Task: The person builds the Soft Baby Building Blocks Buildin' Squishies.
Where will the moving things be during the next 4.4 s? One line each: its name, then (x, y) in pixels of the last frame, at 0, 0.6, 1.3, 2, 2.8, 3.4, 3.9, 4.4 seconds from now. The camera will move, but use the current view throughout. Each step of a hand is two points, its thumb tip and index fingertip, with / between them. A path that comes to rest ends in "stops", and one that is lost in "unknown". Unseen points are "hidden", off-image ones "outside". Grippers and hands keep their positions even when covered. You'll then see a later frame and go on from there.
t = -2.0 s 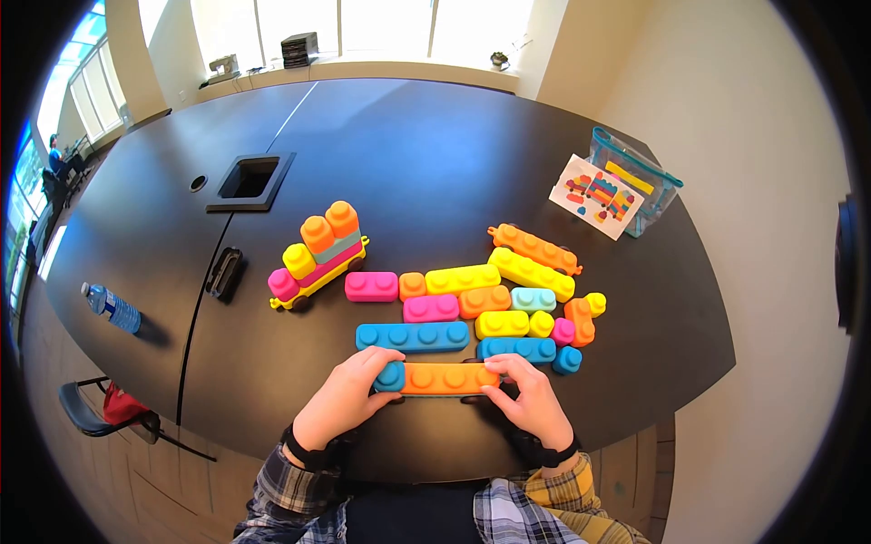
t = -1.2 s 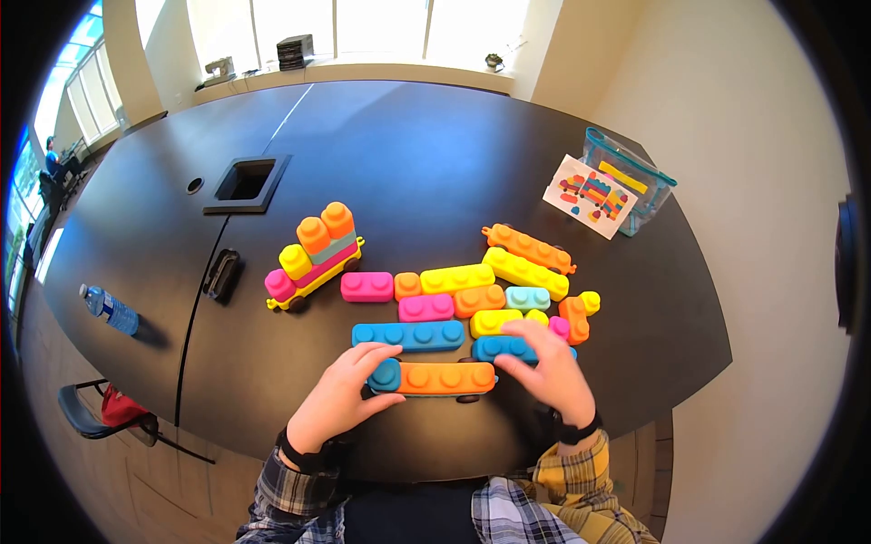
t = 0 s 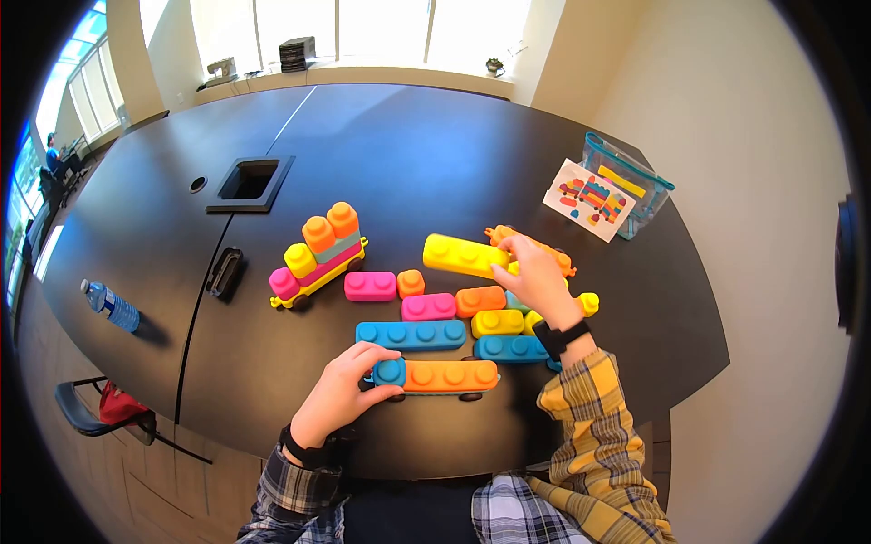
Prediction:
yellow three-stud block: (465, 256) (456, 367) (450, 371) (454, 372) (454, 372) (453, 371) hidden hidden
pink two-stud block: (370, 286) (370, 286) (370, 286) (370, 286) (370, 286) (370, 284) (399, 363) (406, 369)
right hand: (493, 265)/(501, 248) (492, 371)/(497, 348) (467, 386)/(466, 357) (483, 380)/(485, 348) stops

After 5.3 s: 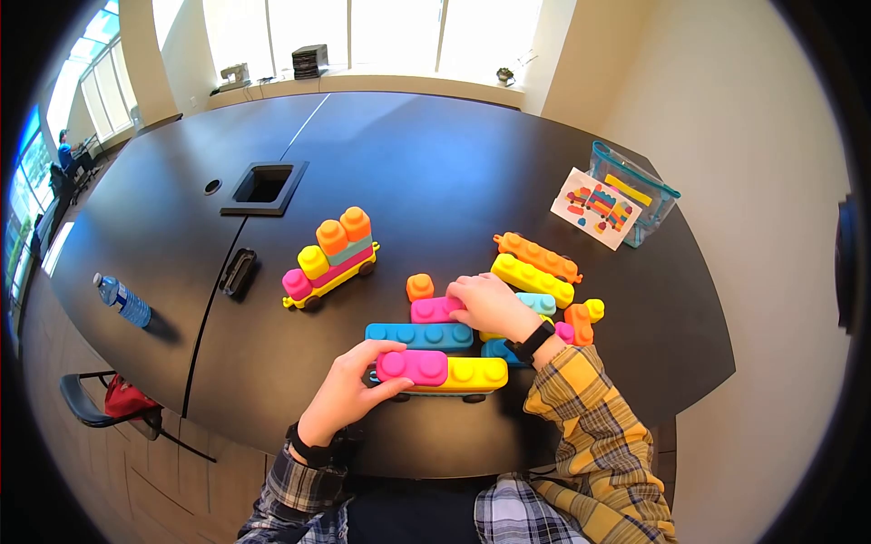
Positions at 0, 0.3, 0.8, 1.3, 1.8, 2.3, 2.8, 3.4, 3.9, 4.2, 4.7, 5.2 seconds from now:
yellow three-stud block: (468, 373) (469, 371) (461, 384) (462, 383) (464, 385) (461, 386) stops
pink two-stud block: (412, 367) (413, 367) (414, 366) (415, 366) (417, 366) (416, 366) (412, 368) (419, 387) stops
pink two-stud block: (437, 310) (477, 302) (484, 364) (482, 366) (485, 367) (485, 367) (482, 369) (476, 388) stops
blue four-stud block: (419, 336) (419, 336) (419, 336) (419, 336) (419, 336) (419, 336) (414, 332) (450, 359) stops
orange single-stud block: (421, 287) (421, 287) (421, 287) (421, 287) (421, 287) (421, 287) (421, 287) (421, 287) (421, 287) (421, 287) (420, 288) (401, 296)
right hand: (452, 309)/(453, 296) (494, 309)/(497, 290) (498, 372)/(496, 344) (481, 378)/(479, 349) (487, 376)/(489, 344) (493, 377)/(495, 345) (492, 377)/(493, 347) (498, 371)/(507, 333) stops

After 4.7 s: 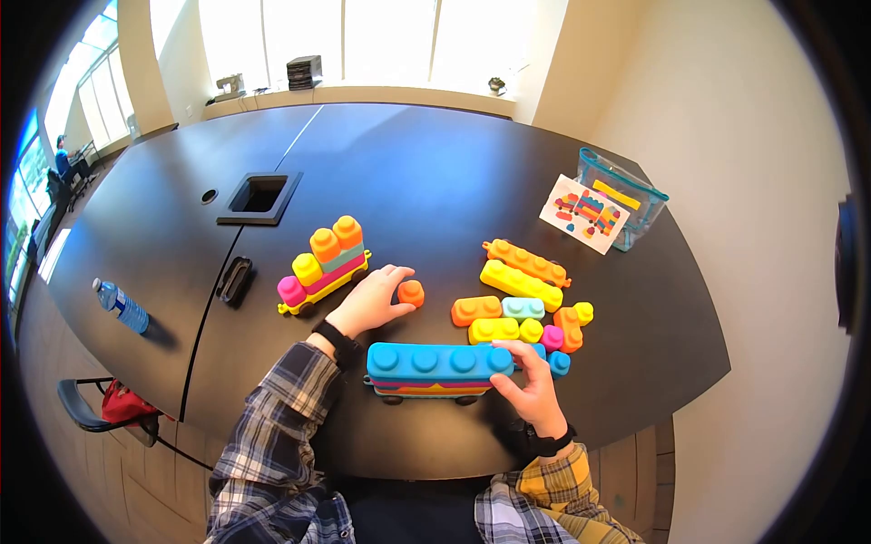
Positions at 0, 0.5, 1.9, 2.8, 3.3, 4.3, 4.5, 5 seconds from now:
light blue wheeled train car with orange and blue blocks: (429, 393) (428, 393) (422, 389) (431, 262) stops
yellow three-stud block: (446, 388) (444, 388) (436, 379) (441, 251) stops
pink two-stud block: (404, 384) (403, 385) (399, 365) (412, 237) stops
pink two-stud block: (465, 385) (464, 385) (461, 374) (461, 242) stops
blue four-stud block: (441, 362) (439, 361) (439, 347) (439, 220) stops
orange single-stud block: (411, 294) (391, 300) (381, 324) (400, 200) stops
yellow train car with stepped blocks: (325, 268) (325, 268) (325, 268) (325, 268) (340, 253) (327, 278) stops
orange wheeled train base: (527, 262) (527, 262) (527, 262) (527, 262) (527, 262) (517, 247) (517, 246) (529, 244)
left hand: (411, 303)/(412, 271) (380, 307)/(388, 274) (373, 362)/(371, 317) (390, 233)/(387, 206) (351, 225)/(346, 201) (397, 299)/(402, 281) (419, 338)/(425, 319) (416, 359)/(420, 343)
right hand: (487, 376)/(494, 339) (486, 376)/(493, 339) (480, 381)/(485, 339) (469, 250)/(476, 227) (469, 252)/(477, 229) (514, 272)/(519, 248) (521, 263)/(525, 247) (539, 264)/(541, 246)

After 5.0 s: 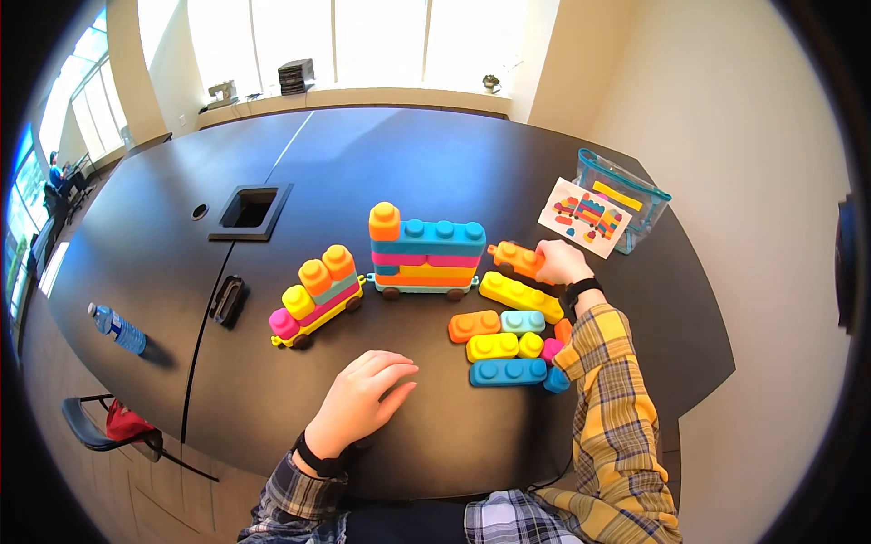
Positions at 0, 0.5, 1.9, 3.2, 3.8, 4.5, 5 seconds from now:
orange wheeled train base: (527, 261) (438, 389) (435, 419) (420, 429) (431, 431) (435, 431) (438, 431)
blue three-stud block: (508, 371) (508, 371) (508, 371) (419, 412) stops
left hand: (410, 384)/(413, 368) (391, 404)/(377, 348) unknown
right hand: (539, 273)/(540, 254) (467, 397)/(458, 361) (477, 410)/(474, 394) (453, 412)/(463, 393) (450, 414)/(460, 395) (531, 348)/(538, 330) (534, 359)/(542, 341)

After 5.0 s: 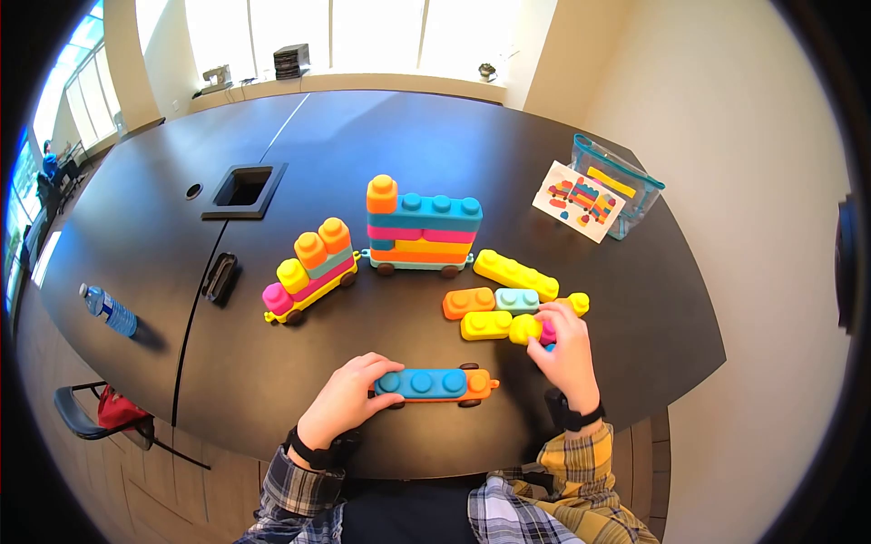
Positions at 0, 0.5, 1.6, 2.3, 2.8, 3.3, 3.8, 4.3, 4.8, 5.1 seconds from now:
orange wheeled train base: (438, 400) (435, 399) (436, 399) (435, 399) (423, 401) (419, 400) (426, 400) (437, 398) stops
blue three-stud block: (421, 384) hidden (425, 383) (425, 382) (455, 388) (451, 391) (460, 376) (455, 381) (455, 382) (451, 387)
yellow single-stud block: (525, 329) (481, 381) (485, 380) (485, 379) hidden hidden hidden (485, 380) (485, 380) hidden
orange two-stud block: (468, 302) (468, 302) (468, 302) (444, 329) (411, 377) stops
orange two-stud block: (562, 302) (562, 302) (562, 302) (562, 302) (562, 302) (562, 302) (563, 313) (563, 318) (568, 302) (481, 371)
right hand: (529, 336)/(537, 318) (485, 389)/(486, 368) (495, 342)/(500, 324) (464, 338)/(468, 312) (426, 387)/(416, 359) (425, 389)/(408, 365) (441, 380)/(433, 343) (563, 321)/(578, 315) (575, 316)/(583, 304) (501, 377)/(501, 350)

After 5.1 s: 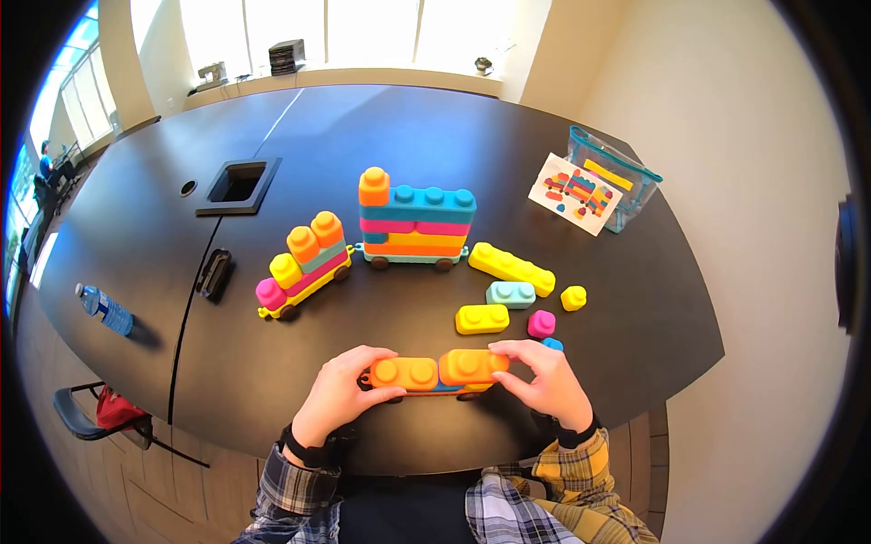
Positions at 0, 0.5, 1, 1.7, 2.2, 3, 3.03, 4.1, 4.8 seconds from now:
blue three-stud block: (445, 382) (437, 390) (437, 390) (434, 390) (433, 391) hidden hidden (431, 392) (430, 392)
orange two-stud block: (406, 374) (405, 373) (404, 373) (402, 373) (400, 373) (405, 390) (406, 390) (415, 388) (415, 389)
orange two-stud block: (474, 366) (470, 373) (470, 373) (467, 372) (465, 372) (454, 376) (454, 376) (470, 375) (468, 374)
yellow two-stud block: (482, 318) (482, 318) (482, 318) (482, 318) (481, 313) (401, 370) stops
right hand: (497, 371)/(496, 344) (469, 385)/(463, 352) (468, 384)/(466, 349) (497, 335)/(501, 316) (497, 317)/(504, 297) (421, 378)/(425, 351) (421, 378)/(425, 352) (563, 296)/(571, 272) (559, 301)/(567, 275)

